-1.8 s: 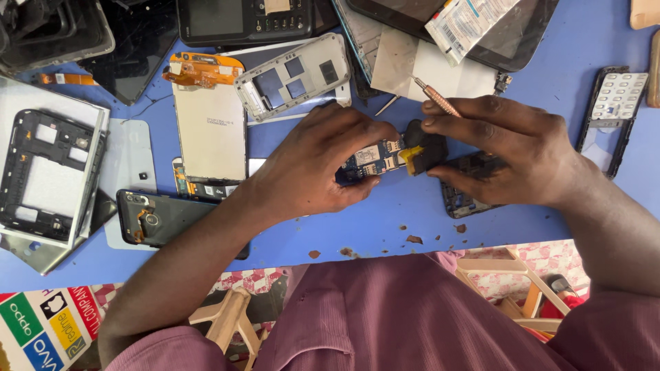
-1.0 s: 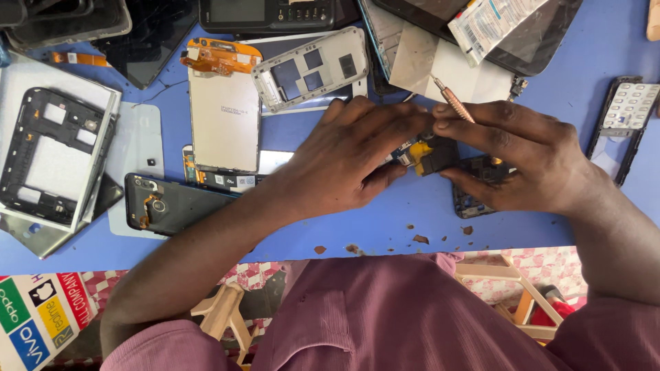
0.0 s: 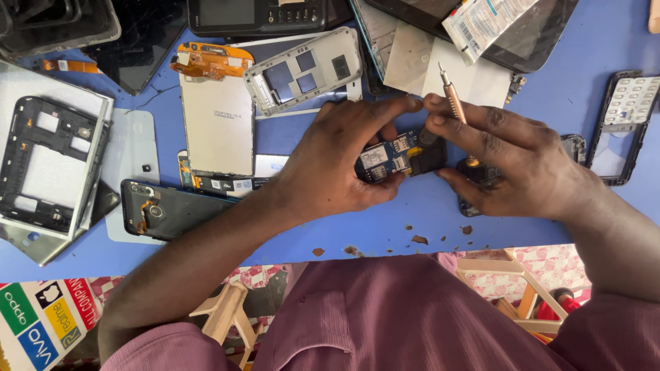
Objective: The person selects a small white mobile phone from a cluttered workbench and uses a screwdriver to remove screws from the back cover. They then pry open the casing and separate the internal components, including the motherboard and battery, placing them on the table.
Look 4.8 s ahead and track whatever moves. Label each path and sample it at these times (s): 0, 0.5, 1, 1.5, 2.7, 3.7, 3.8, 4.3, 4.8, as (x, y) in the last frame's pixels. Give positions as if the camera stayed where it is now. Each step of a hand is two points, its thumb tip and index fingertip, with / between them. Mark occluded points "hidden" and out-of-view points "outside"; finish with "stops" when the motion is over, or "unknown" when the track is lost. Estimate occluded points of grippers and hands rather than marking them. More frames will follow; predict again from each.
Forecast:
copper-colored precision screwdriver: (457, 111) (472, 98) (466, 107) (487, 129) (588, 90) (439, 169) (435, 169) (440, 162) (471, 158)
left hand: (397, 183)/(413, 103) (403, 183)/(413, 121) (403, 182)/(419, 122) (399, 191)/(408, 132) (366, 182)/(356, 170) (381, 203)/(374, 157) (380, 204)/(373, 158) (379, 203)/(370, 162) (381, 201)/(373, 158)
right hand: (442, 173)/(431, 124) (442, 170)/(440, 110) (438, 164)/(440, 117) (448, 165)/(462, 135) (579, 101)/(568, 80) (447, 180)/(437, 161) (446, 177)/(432, 162) (455, 164)/(436, 156) (470, 166)/(464, 148)

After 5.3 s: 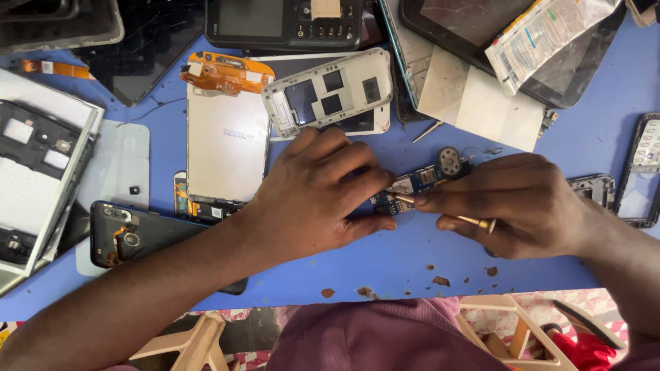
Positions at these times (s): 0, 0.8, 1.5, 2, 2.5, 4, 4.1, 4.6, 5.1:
copper-colored precision screwdriver: (441, 209) (493, 188) (502, 166) (484, 185) (486, 181) (475, 136) (470, 143) (456, 152) (446, 158)
left hand: (390, 232)/(381, 184) (387, 230)/(381, 181) (385, 223)/(367, 181) (385, 220)/(361, 181) (384, 220)/(359, 185) (388, 220)/(361, 177) (388, 216)/(371, 167) (379, 218)/(363, 175) (382, 213)/(363, 171)
right hand: (450, 224)/(434, 204) (491, 191)/(477, 178) (507, 171)/(496, 164) (484, 188)/(472, 184) (487, 182)/(476, 179) (456, 170)/(456, 160) (448, 172)/(451, 161) (447, 182)/(446, 174) (448, 176)/(435, 161)

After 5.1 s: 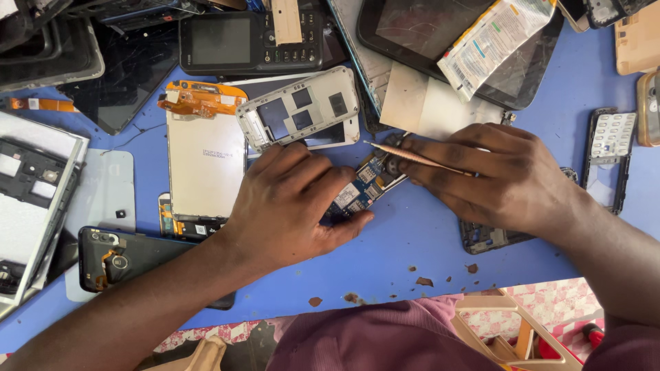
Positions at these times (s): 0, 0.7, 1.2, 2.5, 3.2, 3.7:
copper-colored precision screwdriver: (423, 161) (431, 176) (414, 225) (427, 209) (427, 206) (404, 196)
left hand: (365, 218)/(343, 178) (364, 226)/(344, 177) (360, 235)/(350, 176) stops
right hand: (427, 178)/(411, 165) (428, 205)/(414, 176) (419, 232)/(397, 214) (427, 216)/(407, 202) (421, 214)/(404, 199) (416, 199)/(400, 194)

